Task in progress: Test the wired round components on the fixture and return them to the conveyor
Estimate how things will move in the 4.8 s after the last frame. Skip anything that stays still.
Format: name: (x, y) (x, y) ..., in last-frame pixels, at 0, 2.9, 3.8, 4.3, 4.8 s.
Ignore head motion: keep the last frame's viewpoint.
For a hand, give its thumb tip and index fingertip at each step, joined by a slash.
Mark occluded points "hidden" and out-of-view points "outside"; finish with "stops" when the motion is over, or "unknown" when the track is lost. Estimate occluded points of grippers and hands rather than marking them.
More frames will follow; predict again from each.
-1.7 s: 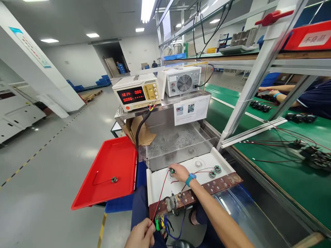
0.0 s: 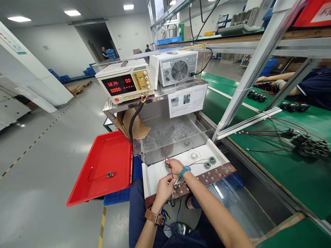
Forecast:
round component with red and black wires: hidden (328, 243) (166, 164) (167, 167) (168, 167)
left hand: (175, 178)/(176, 182) (178, 181)/(177, 178) (183, 219)/(189, 226) (174, 197)/(179, 202) (174, 180)/(176, 181)
right hand: (168, 169)/(166, 166) outside/(309, 223) (165, 167)/(166, 167) (171, 169)/(165, 164) (169, 169)/(166, 165)

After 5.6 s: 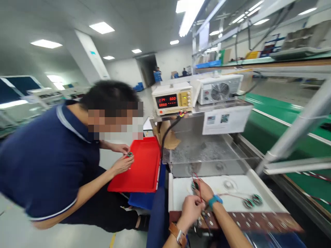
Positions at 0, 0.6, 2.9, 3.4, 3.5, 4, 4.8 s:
round component with red and black wires: (195, 185) hidden (222, 174) outside outside hidden hidden

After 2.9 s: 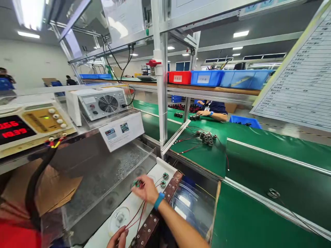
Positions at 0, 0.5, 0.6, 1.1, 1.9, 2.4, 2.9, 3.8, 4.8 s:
round component with red and black wires: (139, 184) (210, 143) (212, 143) hidden hidden hidden hidden hidden hidden
round component with red and black wires: (273, 194) (273, 194) (273, 194) (243, 185) (95, 240) (104, 228) (112, 222) (110, 226) (113, 218)
right hand: (133, 188)/(136, 181) (212, 146)/(215, 142) (219, 149)/(221, 143) (237, 183)/(238, 184) (112, 226)/(115, 222) (121, 223)/(115, 215) (117, 228)/(116, 222) (117, 229)/(116, 222) (112, 226)/(114, 219)

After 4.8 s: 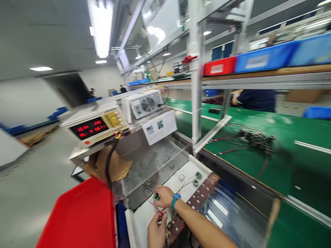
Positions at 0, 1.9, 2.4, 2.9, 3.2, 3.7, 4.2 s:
round component with red and black wires: hidden (294, 206) (158, 199) stops
left hand: (167, 213)/(168, 215) (179, 214)/(178, 210) outside unknown
right hand: (155, 203)/(156, 198) (282, 208)/(278, 204) (153, 204)/(158, 199) (157, 197)/(160, 194) (159, 207)/(158, 200) stops

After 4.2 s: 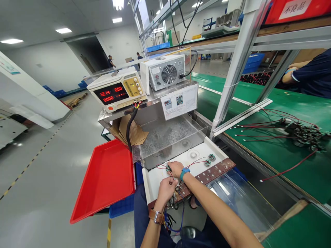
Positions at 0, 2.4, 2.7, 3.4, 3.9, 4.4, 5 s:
round component with red and black wires: (169, 168) hidden (327, 138) (327, 138) (327, 138) hidden hidden
round component with red and black wires: (212, 157) (212, 157) (212, 157) (209, 153) (167, 162) (166, 167) (168, 168)

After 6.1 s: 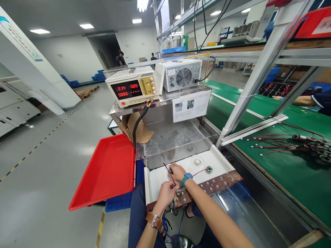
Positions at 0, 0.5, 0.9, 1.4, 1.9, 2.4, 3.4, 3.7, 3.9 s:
round component with red and black wires: (171, 170) (169, 172) (171, 172) (226, 152) outside outside hidden hidden hidden
round component with red and black wires: (209, 169) (209, 169) (209, 169) (209, 169) (209, 169) (208, 166) (169, 170) stops
right hand: (169, 174)/(170, 170) (170, 174)/(169, 171) (170, 174)/(169, 170) (213, 150)/(214, 149) (317, 163)/(330, 168) (209, 172)/(206, 166) (166, 172)/(170, 169) stops

